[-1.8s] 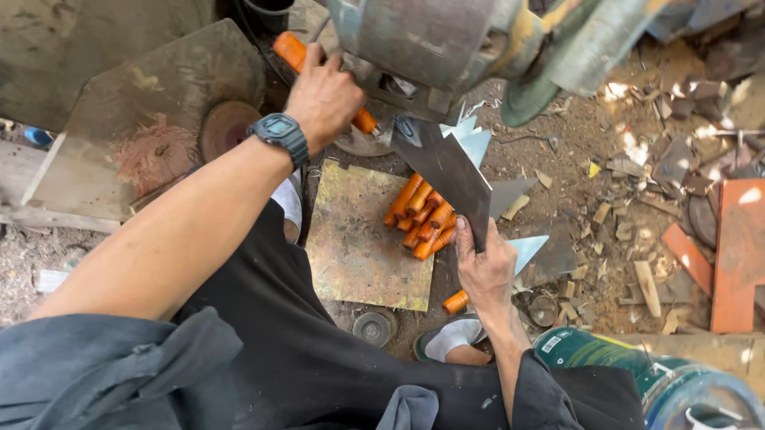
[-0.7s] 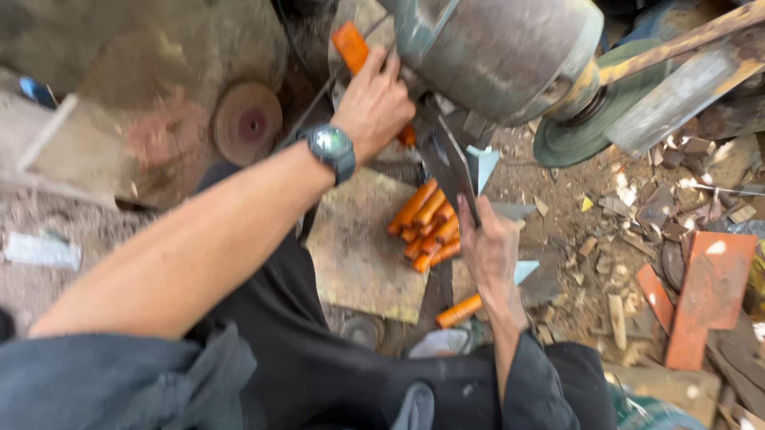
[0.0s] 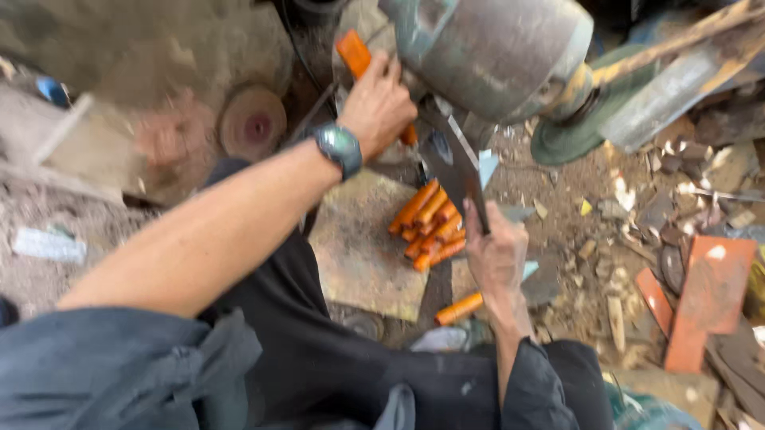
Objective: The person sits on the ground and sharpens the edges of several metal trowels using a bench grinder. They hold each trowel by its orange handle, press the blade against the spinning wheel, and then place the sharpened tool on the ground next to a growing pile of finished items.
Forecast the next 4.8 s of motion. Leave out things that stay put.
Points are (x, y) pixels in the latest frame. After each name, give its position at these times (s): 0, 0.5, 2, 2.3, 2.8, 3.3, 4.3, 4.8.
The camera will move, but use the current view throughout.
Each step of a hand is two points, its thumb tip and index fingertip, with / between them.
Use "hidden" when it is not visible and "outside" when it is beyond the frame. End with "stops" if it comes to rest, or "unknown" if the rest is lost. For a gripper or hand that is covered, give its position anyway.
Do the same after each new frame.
flat steel plate: (466, 167) (527, 267) (764, 372) (758, 363) (757, 361) (764, 363) (750, 427) (581, 330)
orange-handled trowel: (411, 141) (437, 246) (557, 316) (554, 316) (545, 309) stops
orange-handled trowel: hidden hidden (616, 292) (616, 292) (616, 292) (597, 283) (730, 349) (660, 324)
left hand: (393, 110)/(385, 110) (401, 239)/(405, 231) (572, 343)/(549, 314) (566, 329)/(529, 308) (546, 319)/(528, 303) (509, 248)/(508, 235) (541, 304)/(532, 288) (490, 307)/(485, 304)
right hand: (468, 205)/(473, 206) (542, 300)/(544, 305) (739, 384)/(713, 381) (731, 375)/(705, 374) (730, 374)/(703, 374) (734, 374)/(707, 373) (693, 393)/(665, 379) (542, 339)/(524, 340)

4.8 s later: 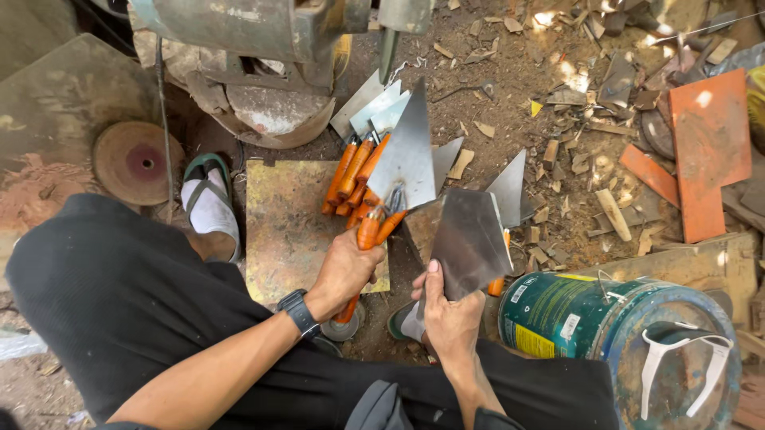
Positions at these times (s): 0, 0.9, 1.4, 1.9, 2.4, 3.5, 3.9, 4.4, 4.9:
flat steel plate: (472, 239) (426, 226) (464, 240) (434, 223) (467, 232) (451, 225) (460, 227) (436, 225) (419, 223)
orange-handled trowel: (382, 209) (367, 198) (356, 188) (368, 197) (367, 203) (362, 206) (329, 221) (326, 225) (340, 217)
left hand: (381, 250)/(378, 249) (379, 241)/(376, 232) (383, 235)/(378, 233) (384, 242)/(379, 238) (385, 243)/(380, 240) (383, 242)/(378, 239) (337, 203)/(331, 199) (341, 196)/(349, 189) (343, 199)/(357, 185)
right hand: (429, 264)/(420, 271) (407, 264)/(401, 283) (418, 252)/(409, 264) (411, 259)/(404, 277) (422, 256)/(412, 271) (424, 259)/(415, 271) (463, 259)/(479, 250) (440, 258)/(457, 249) (432, 255)/(447, 250)

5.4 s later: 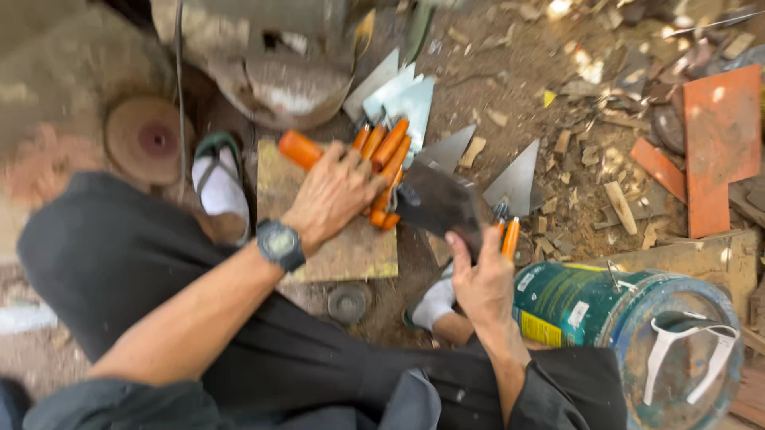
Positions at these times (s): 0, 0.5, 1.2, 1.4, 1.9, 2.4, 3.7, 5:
flat steel plate: (449, 205) (467, 201) (458, 204) (473, 205) (476, 220) (399, 172) (281, 77) (334, 99)
orange-handled trowel: (388, 191) (389, 200) (385, 196) (381, 198) (352, 161) (260, 84) (248, 76) (245, 80)
left hand: (368, 184)/(379, 173) (369, 182)/(383, 165) (363, 177)/(370, 173) (361, 180)/(361, 178) (318, 128)/(314, 127) (221, 71)/(219, 65) (207, 51)/(204, 55) (204, 64)/(203, 62)
right hand: (452, 240)/(473, 227) (459, 239)/(480, 233) (459, 237)/(480, 229) (467, 240)/(487, 236) (462, 248)/(453, 247) (405, 210)/(434, 191) (317, 112)/(323, 108) (367, 152)/(384, 130)

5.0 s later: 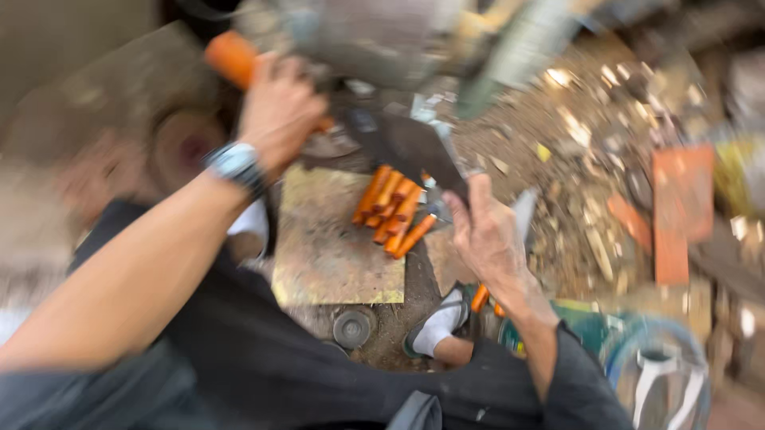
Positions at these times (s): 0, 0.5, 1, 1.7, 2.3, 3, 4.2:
flat steel plate: (428, 155) (662, 259) (718, 274) (710, 269) (683, 251) (522, 257) (521, 248)
orange-handled trowel: (332, 124) (444, 250) (509, 255) (497, 254) stops
orange-handled trowel: (434, 217) (434, 217) (434, 217) (434, 217) (450, 216) (429, 218) (436, 230)
left hand: (309, 110)/(306, 107) (463, 285)/(454, 263) (545, 269)/(526, 260) (512, 254)/(498, 244) (483, 234)/(463, 220) (447, 256)/(435, 239) (458, 258)/(441, 233)
right hand: (449, 200)/(466, 184) (643, 292)/(655, 287) (693, 298)/(701, 295) (682, 291)/(690, 289) (658, 279)/(659, 274) (499, 282)/(485, 294) (493, 269)/(485, 270)

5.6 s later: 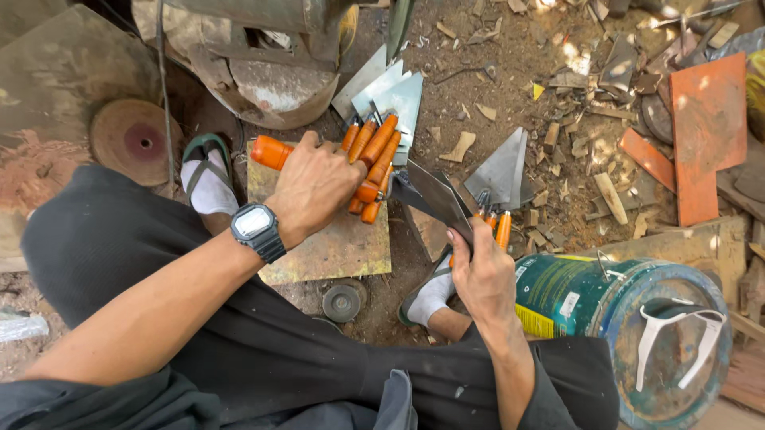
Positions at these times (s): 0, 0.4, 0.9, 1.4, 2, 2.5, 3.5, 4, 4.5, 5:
flat steel plate: (442, 201) (438, 200) (427, 203) (456, 206) (469, 224) (431, 210) (433, 199) (445, 214) (428, 198) (419, 203)
left hand: (347, 177)/(346, 176) (355, 175)/(349, 179) (353, 179)/(356, 177) (350, 178)/(341, 190) (353, 177)/(345, 186) (347, 174)/(340, 179) (344, 169)/(335, 179) (350, 183)/(329, 187) (342, 173)/(330, 183) (340, 176)/(331, 190)
right hand: (453, 235)/(474, 220) (448, 231)/(467, 222) (439, 237)/(454, 229) (452, 240)/(476, 234) (450, 236)/(472, 233) (437, 233)/(454, 225) (438, 239)/(458, 226) (442, 236)/(464, 231) (438, 233)/(455, 224) (434, 238)/(446, 231)

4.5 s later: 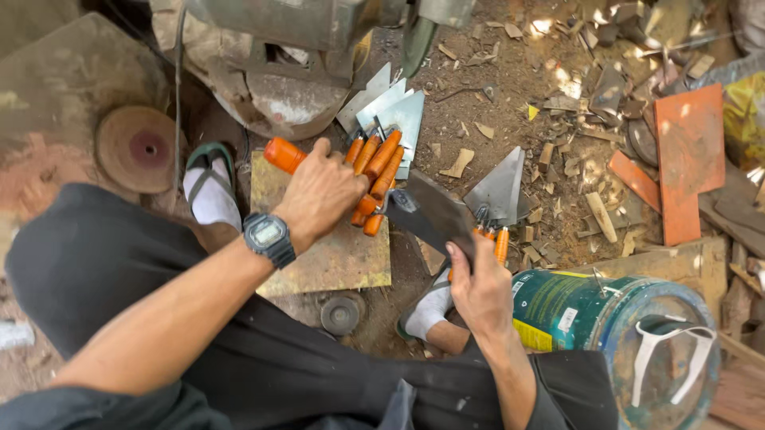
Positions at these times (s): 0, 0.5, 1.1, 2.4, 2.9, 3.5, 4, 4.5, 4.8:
flat steel plate: (442, 213) (432, 217) (597, 193) (568, 209) (581, 190) (474, 227) (469, 225) (466, 222) (478, 226)
orange-handled trowel: (379, 207) (381, 212) (425, 207) hidden hidden hidden hidden hidden hidden
orange-handled trowel: (397, 131) (397, 131) (397, 131) (402, 140) (414, 138) (412, 200) (417, 192) (413, 189) (409, 187)
left hand: (356, 185)/(344, 195) (354, 189)/(345, 202) (411, 234)/(409, 203) (438, 152)/(443, 124) (448, 155)/(435, 143) (426, 234)/(415, 230) (427, 224)/(416, 219) (429, 221)/(421, 220) (421, 216)/(414, 207)
right hand: (452, 247)/(469, 238) (445, 252)/(458, 244) (579, 234)/(597, 227) (563, 246)/(584, 236) (554, 228)/(557, 216) (456, 263)/(443, 289) (453, 261)/(439, 287) (451, 261)/(439, 287) (458, 259)/(446, 284)

